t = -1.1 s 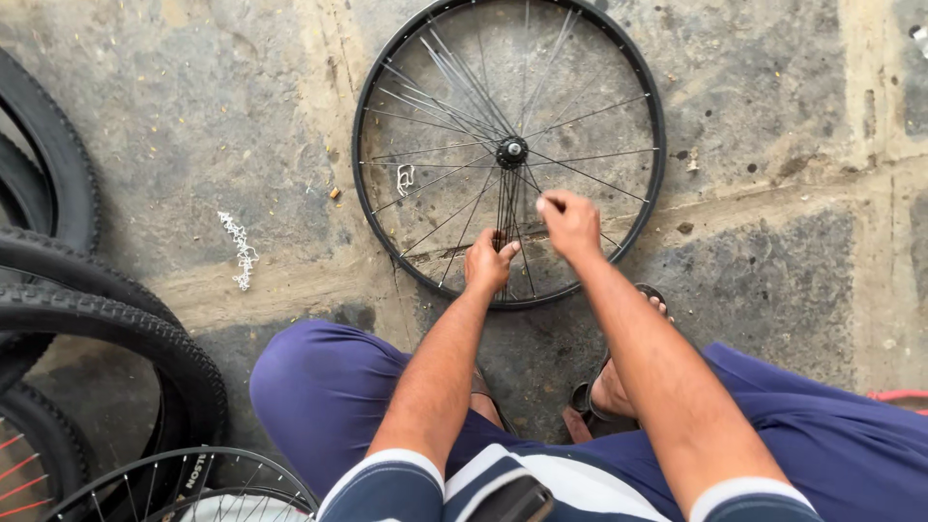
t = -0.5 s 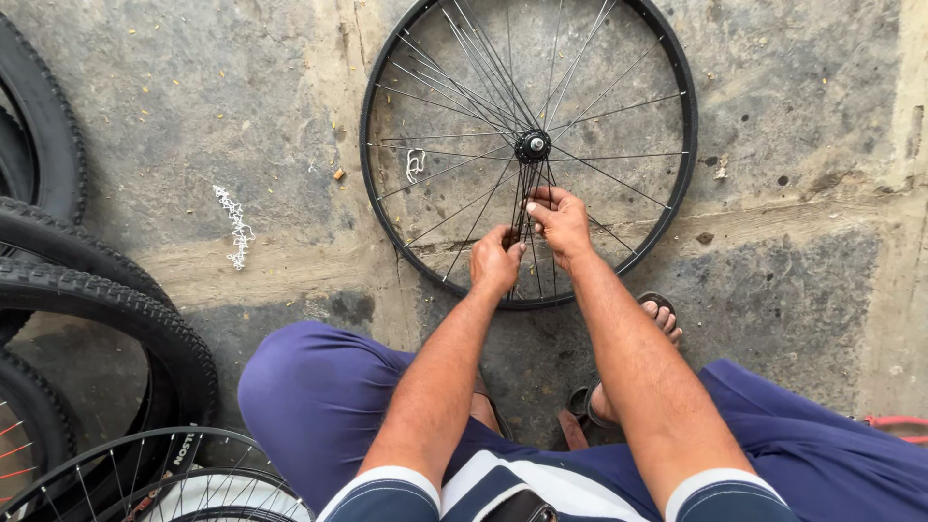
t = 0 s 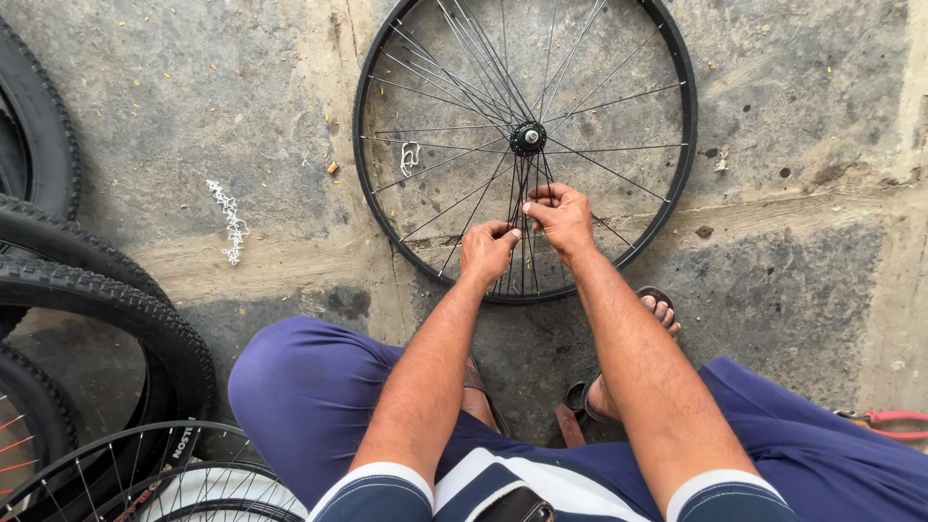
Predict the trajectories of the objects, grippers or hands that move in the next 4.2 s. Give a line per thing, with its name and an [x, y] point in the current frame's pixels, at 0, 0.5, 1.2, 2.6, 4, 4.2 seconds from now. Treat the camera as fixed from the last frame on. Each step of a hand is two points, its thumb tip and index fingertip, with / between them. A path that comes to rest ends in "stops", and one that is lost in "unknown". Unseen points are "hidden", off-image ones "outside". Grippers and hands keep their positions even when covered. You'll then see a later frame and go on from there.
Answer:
black spoked bicycle wheel: [526, 138] [526, 138] [526, 138] [526, 138] [495, 136] [438, 144]
left hand: [517, 233]/[511, 230] [520, 230]/[522, 232] [548, 214]/[535, 216] [555, 225]/[535, 221] [498, 287]/[497, 249] [407, 305]/[413, 276]
right hand: [526, 205]/[530, 195] [583, 196]/[600, 175] [555, 241]/[543, 239] [624, 255]/[629, 256] outside [807, 382]/[817, 382]

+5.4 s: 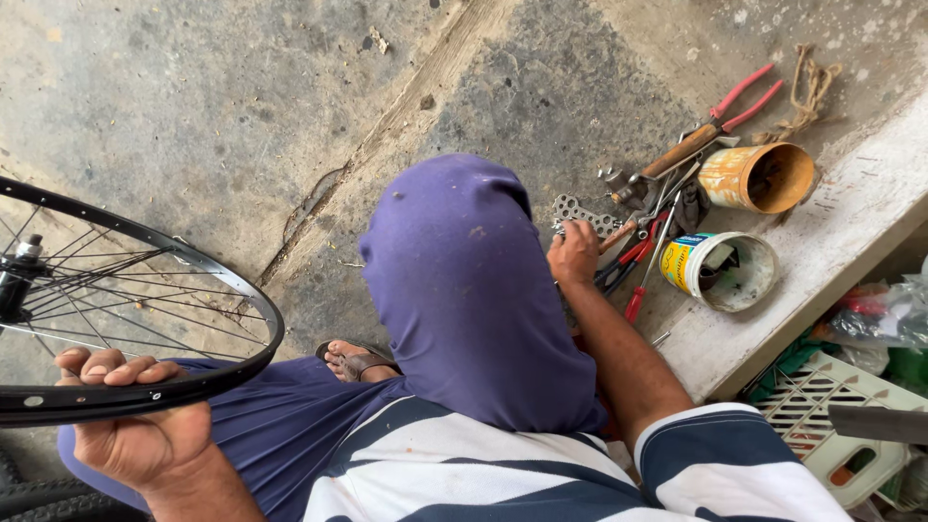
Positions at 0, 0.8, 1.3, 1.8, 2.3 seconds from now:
black spoked bicycle wheel: [20, 283] [34, 267] [45, 279] [52, 275] [44, 271]
wooden-handled hammer: [666, 162] [666, 162] [669, 157] [692, 120] [690, 121]
silver metal wrench: [687, 170] [687, 170] [687, 170] [707, 136] [707, 138]
right hand: [555, 236]/[562, 222] [588, 221]/[597, 210] [618, 209]/[636, 193] [656, 180]/[656, 171] [601, 177]/[613, 160]

